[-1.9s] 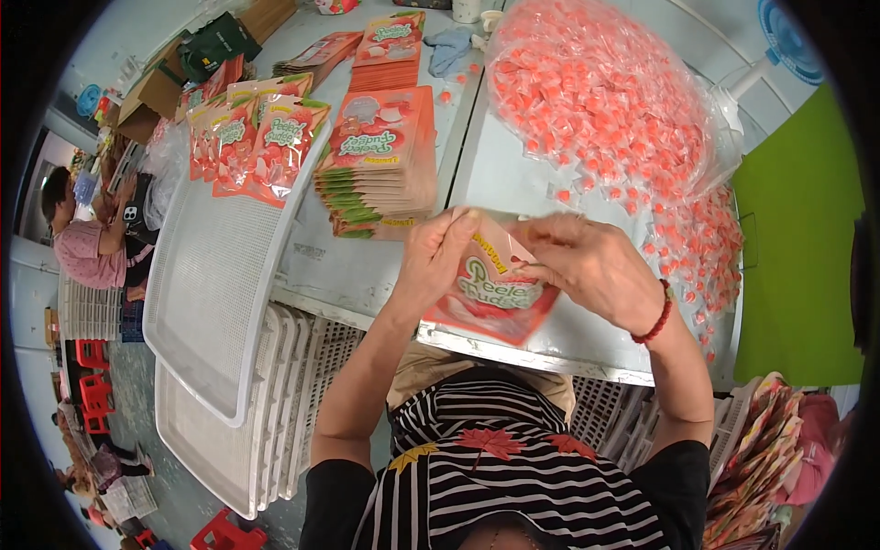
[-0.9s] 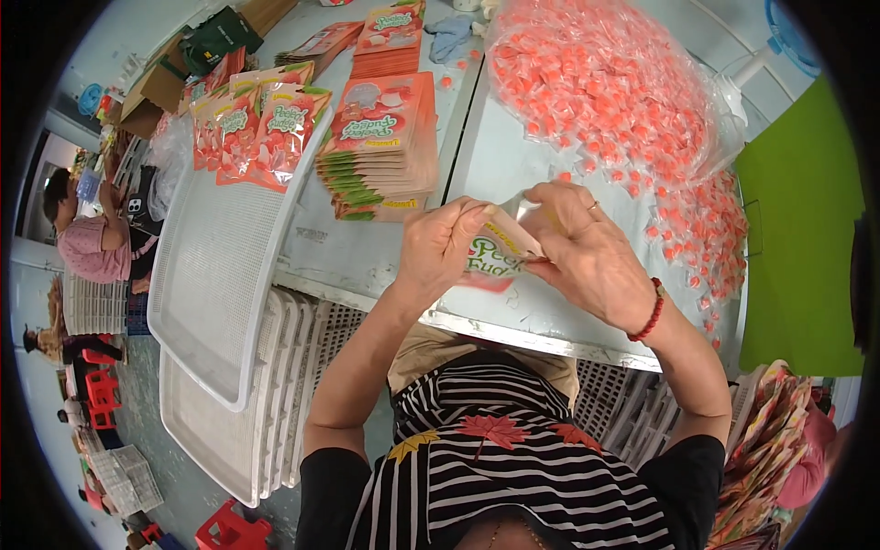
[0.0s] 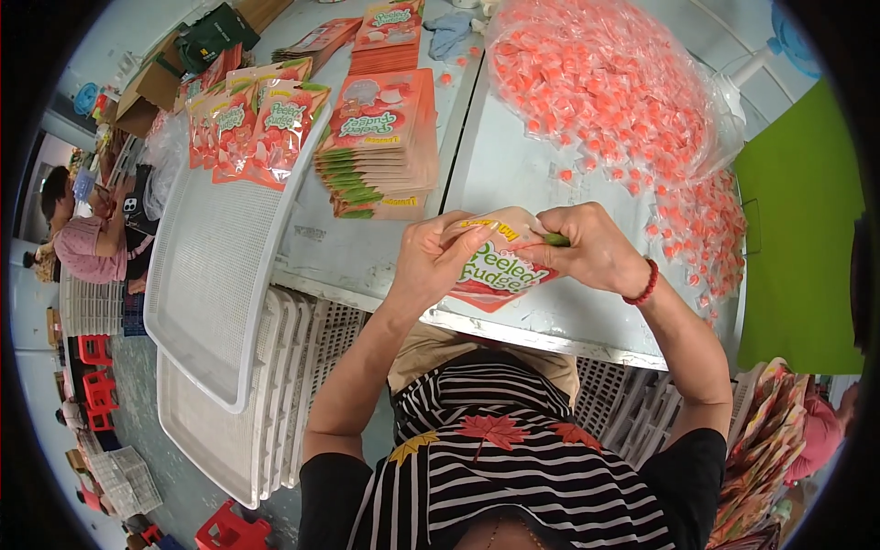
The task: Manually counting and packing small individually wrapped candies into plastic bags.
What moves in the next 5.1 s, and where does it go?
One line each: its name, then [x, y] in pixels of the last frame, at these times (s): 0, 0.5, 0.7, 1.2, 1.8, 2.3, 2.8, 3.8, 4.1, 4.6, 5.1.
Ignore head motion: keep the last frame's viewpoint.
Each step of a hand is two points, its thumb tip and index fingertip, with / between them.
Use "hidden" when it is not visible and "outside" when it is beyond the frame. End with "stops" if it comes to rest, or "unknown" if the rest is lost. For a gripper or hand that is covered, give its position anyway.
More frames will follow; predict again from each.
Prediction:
red Peeled Fudge candy pouch: [500, 264] [452, 253] [404, 224] [244, 156] [166, 159] [209, 142] [226, 121] [200, 126] stops
left hand: [483, 232]/[488, 229] [451, 217]/[460, 212] [414, 216]/[356, 165] [255, 203]/[246, 191] [170, 184]/[167, 181] [217, 156]/[208, 144] [232, 133]/[212, 133] [358, 169]/[363, 146] [360, 164]/[357, 157] [390, 162]/[378, 156] [391, 162]/[391, 141]
right hand: [524, 259]/[536, 248] [510, 255]/[515, 240] [470, 228]/[466, 217] [345, 235]/[339, 224] [479, 235]/[476, 238] [477, 231]/[475, 238] [478, 237]/[475, 242] [508, 270]/[500, 267] [503, 284]/[496, 281] [486, 283]/[480, 281] [489, 290]/[483, 290]

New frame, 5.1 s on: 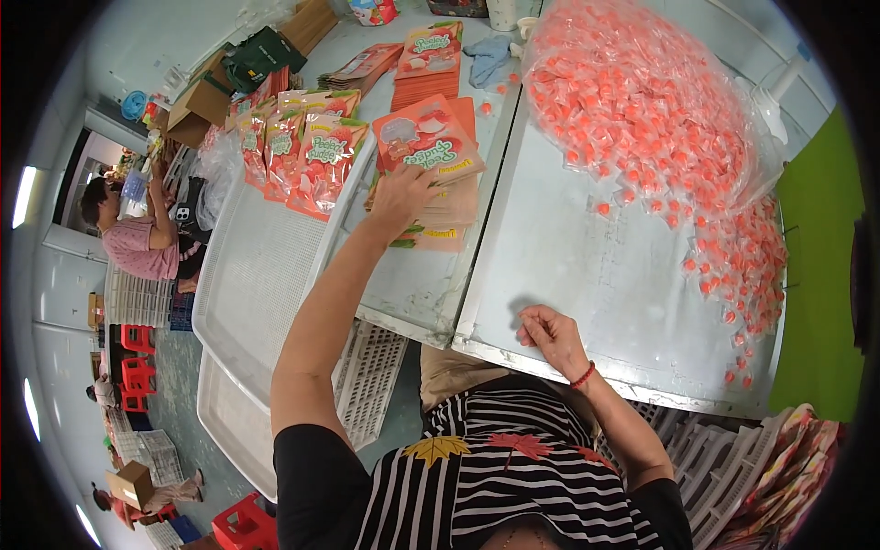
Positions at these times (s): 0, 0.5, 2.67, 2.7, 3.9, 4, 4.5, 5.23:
red Peeled Fudge candy pouch: [426, 142] [421, 141] [553, 237] [552, 237] [558, 315] [556, 310] [496, 296] [435, 298]
left hand: [435, 190]/[434, 170] [428, 186]/[432, 172] [571, 306]/[585, 290] [571, 307]/[586, 291] [576, 366]/[610, 298] [572, 348]/[602, 288] [517, 320]/[505, 257] [453, 309]/[415, 253]
right hand: [525, 319]/[519, 318] [525, 319]/[520, 318] [580, 288]/[569, 294] [583, 286]/[572, 288] [583, 336]/[565, 319] [577, 331]/[562, 319] [575, 167]/[585, 149] [681, 252]/[665, 242]

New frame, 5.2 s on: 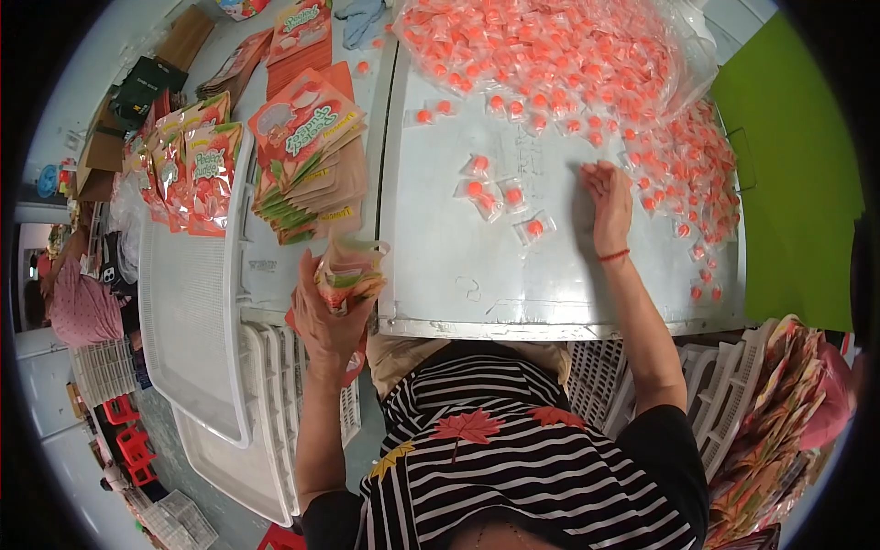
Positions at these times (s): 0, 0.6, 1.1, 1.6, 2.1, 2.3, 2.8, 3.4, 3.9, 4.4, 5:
red Peeled Fudge candy pouch: [341, 291] [338, 287] [334, 291] [333, 284] [328, 284] [332, 276] [329, 283] [333, 278] [334, 282] [337, 277] [342, 276]
small bunch of wrapped red candies: [498, 198] [468, 210] [435, 234] [416, 240] [426, 235] stops
left hand: [368, 294]/[305, 251] [370, 292]/[302, 253] [358, 295]/[294, 256] [361, 288]/[295, 250] [348, 295]/[285, 257] [352, 285]/[292, 244] [350, 291]/[288, 253] [351, 293]/[293, 254] [348, 292]/[291, 253] [353, 287]/[297, 245] [360, 287]/[301, 244]
right hand: [611, 171]/[590, 163] [431, 229]/[435, 193] [465, 135]/[478, 115] [396, 244]/[398, 203] [489, 131]/[499, 105] [506, 162]/[507, 133] [610, 135]/[596, 124] [454, 204]/[453, 174] [595, 132]/[607, 120] [629, 136]/[608, 125] [598, 136]/[575, 124]

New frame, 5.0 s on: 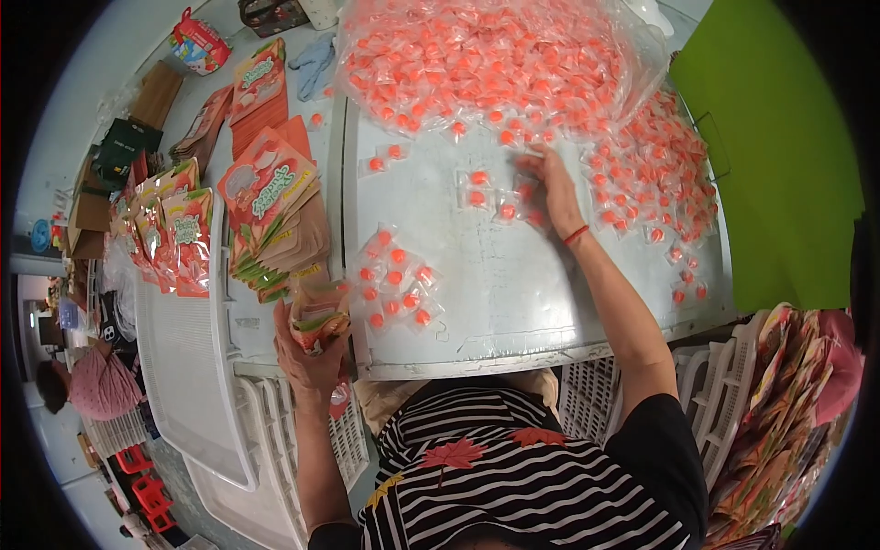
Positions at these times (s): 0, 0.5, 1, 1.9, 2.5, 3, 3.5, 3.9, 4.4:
red Peeled Fudge candy pouch: [319, 327] [316, 328] [310, 339] [329, 309] [344, 289] [339, 277] [292, 285] [311, 288] [329, 276]
small bunch of wrapped red candies: [392, 282] [392, 282] [392, 282] [403, 281] [398, 312] [394, 299] [406, 255] [419, 244] [437, 229]
left hand: [338, 335]/[277, 301] [345, 336]/[276, 309] [333, 349]/[269, 323] [375, 315]/[332, 264] [396, 296]/[347, 238] [381, 286]/[318, 234] [331, 285]/[245, 257] [354, 290]/[289, 250] [380, 277]/[317, 236]
right hand: [553, 155]/[531, 146] [458, 204]/[443, 186] [389, 149]/[390, 140] [440, 263]/[444, 251] [375, 237]/[385, 228] [395, 252]/[397, 212] [365, 298]/[352, 259] [387, 253]/[389, 247] [356, 207]/[356, 209]

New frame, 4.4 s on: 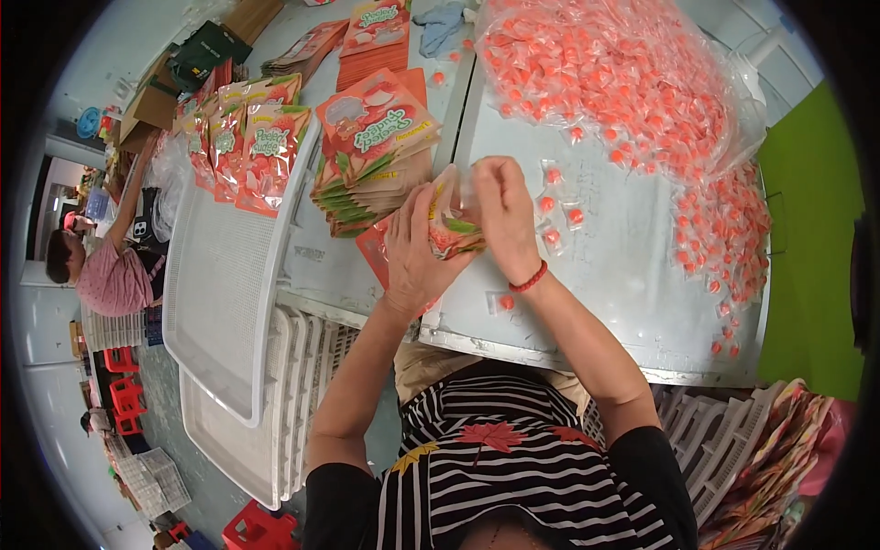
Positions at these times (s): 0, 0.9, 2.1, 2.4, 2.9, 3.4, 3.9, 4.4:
red Peeled Fudge candy pouch: [426, 230] [397, 234] [389, 250] [388, 254] [424, 251] [450, 237] [451, 234] [480, 276]
small bunch of wrapped red candies: [553, 216] [535, 226] [506, 220] [531, 263] [514, 267] hidden hidden hidden
left hand: [473, 245]/[431, 186] [432, 246]/[363, 189] unknown
right hand: [483, 170]/[479, 172] [538, 201]/[533, 180] [486, 217]/[482, 192] [510, 276]/[510, 231] [493, 267]/[496, 250] [517, 148]/[510, 154] [454, 232]/[469, 222] [497, 289]/[502, 264]

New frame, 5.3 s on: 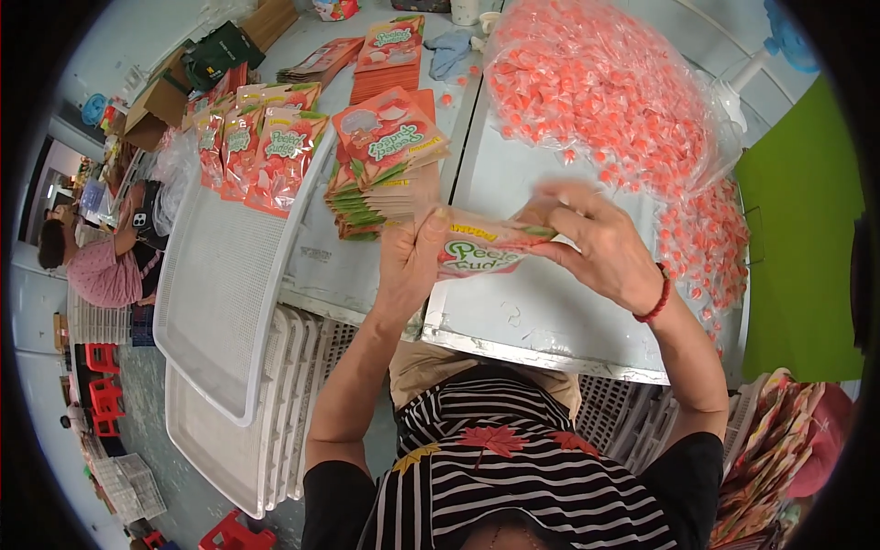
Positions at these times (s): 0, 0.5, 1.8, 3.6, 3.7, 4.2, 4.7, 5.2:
red Peeled Fudge candy pouch: [481, 250] [493, 271] [477, 255] [224, 168] [210, 166] [216, 188] stops
red Peeled Fudge candy pouch: [388, 135] [388, 135] [388, 135] [388, 135] [388, 135] [386, 121] [384, 123] [490, 206]
left hand: [442, 214]/[458, 234] [471, 238]/[480, 227] [457, 235]/[450, 228] [253, 158]/[227, 168] [221, 172]/[204, 173] [409, 153]/[402, 132] [389, 150]/[382, 144] [490, 253]/[480, 250]
right hand: [535, 243]/[544, 224] [542, 261]/[547, 246] [521, 245]/[531, 233] [490, 270]/[487, 274] [504, 280]/[500, 282] [520, 285]/[513, 285] [517, 285]/[510, 284] [511, 267]/[507, 263]

